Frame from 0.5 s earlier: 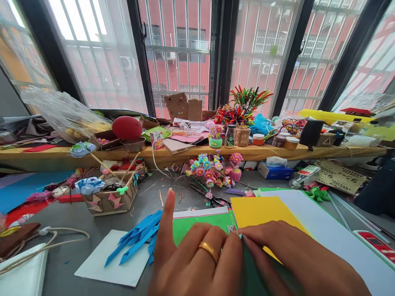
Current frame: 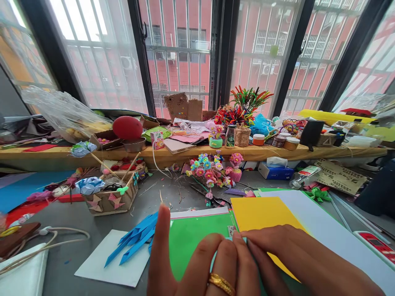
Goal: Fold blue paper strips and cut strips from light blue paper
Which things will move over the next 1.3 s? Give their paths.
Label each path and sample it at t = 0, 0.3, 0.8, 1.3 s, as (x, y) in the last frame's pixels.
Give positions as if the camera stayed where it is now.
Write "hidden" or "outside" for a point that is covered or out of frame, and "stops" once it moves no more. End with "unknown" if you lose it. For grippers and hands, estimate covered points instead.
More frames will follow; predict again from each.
teal paper sheet: (253, 280) (253, 282) (244, 279) (235, 270)

